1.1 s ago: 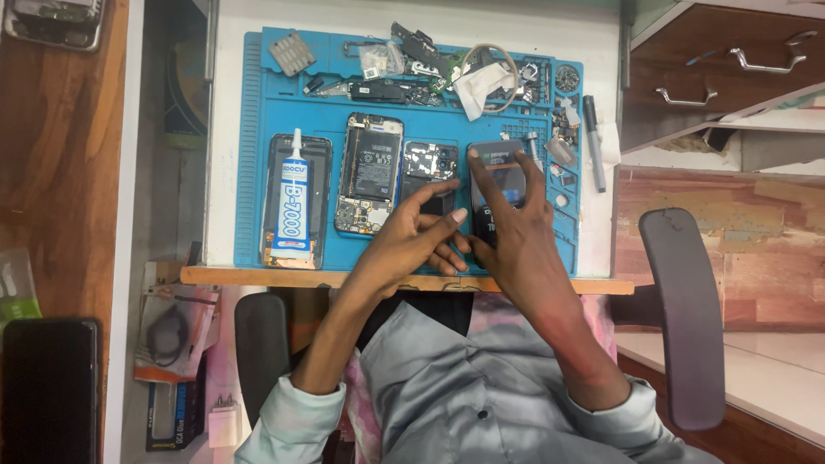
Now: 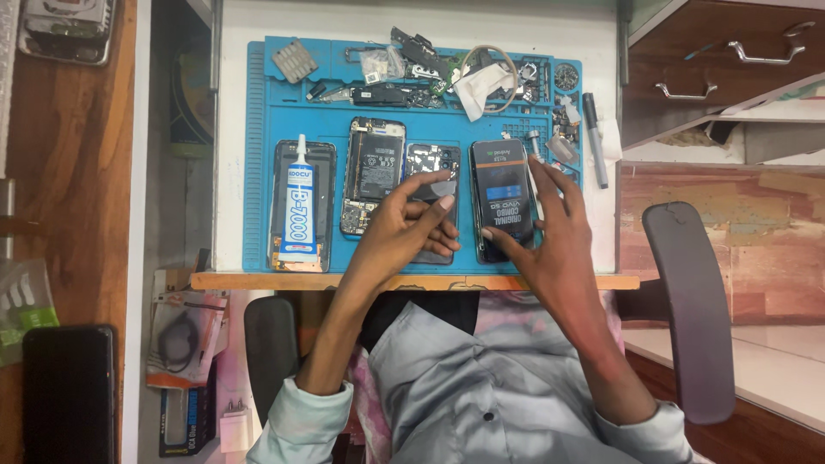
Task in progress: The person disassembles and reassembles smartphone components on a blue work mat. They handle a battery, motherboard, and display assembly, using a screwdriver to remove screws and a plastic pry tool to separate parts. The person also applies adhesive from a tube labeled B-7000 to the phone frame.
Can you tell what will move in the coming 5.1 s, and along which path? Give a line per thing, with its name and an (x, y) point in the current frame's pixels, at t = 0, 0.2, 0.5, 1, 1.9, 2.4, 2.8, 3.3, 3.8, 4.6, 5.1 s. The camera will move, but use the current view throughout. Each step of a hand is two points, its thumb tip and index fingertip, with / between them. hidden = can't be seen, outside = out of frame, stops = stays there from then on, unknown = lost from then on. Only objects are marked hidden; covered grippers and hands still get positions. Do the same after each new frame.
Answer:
smartphone with printed replacement display: (504, 201) (505, 202) (499, 202) (503, 203) (501, 200) (512, 201) (509, 205) (507, 205) (510, 198) (509, 230) (515, 230)
left hand: (449, 200)/(450, 177) (448, 199)/(448, 175) (448, 200)/(449, 176) (451, 202)/(450, 176) (480, 235)/(482, 230) (493, 230)/(492, 228) (478, 213)/(485, 204) (479, 210)/(488, 196) (474, 213)/(470, 180) (488, 278)/(459, 160) (491, 282)/(452, 175)
right hand: (486, 234)/(531, 157) (491, 244)/(538, 178) (476, 246)/(530, 175) (475, 244)/(530, 187) (478, 247)/(543, 170) (494, 255)/(543, 166) (497, 257)/(546, 160) (496, 260)/(544, 161) (493, 262)/(567, 149) (536, 302)/(544, 174) (554, 285)/(579, 157)

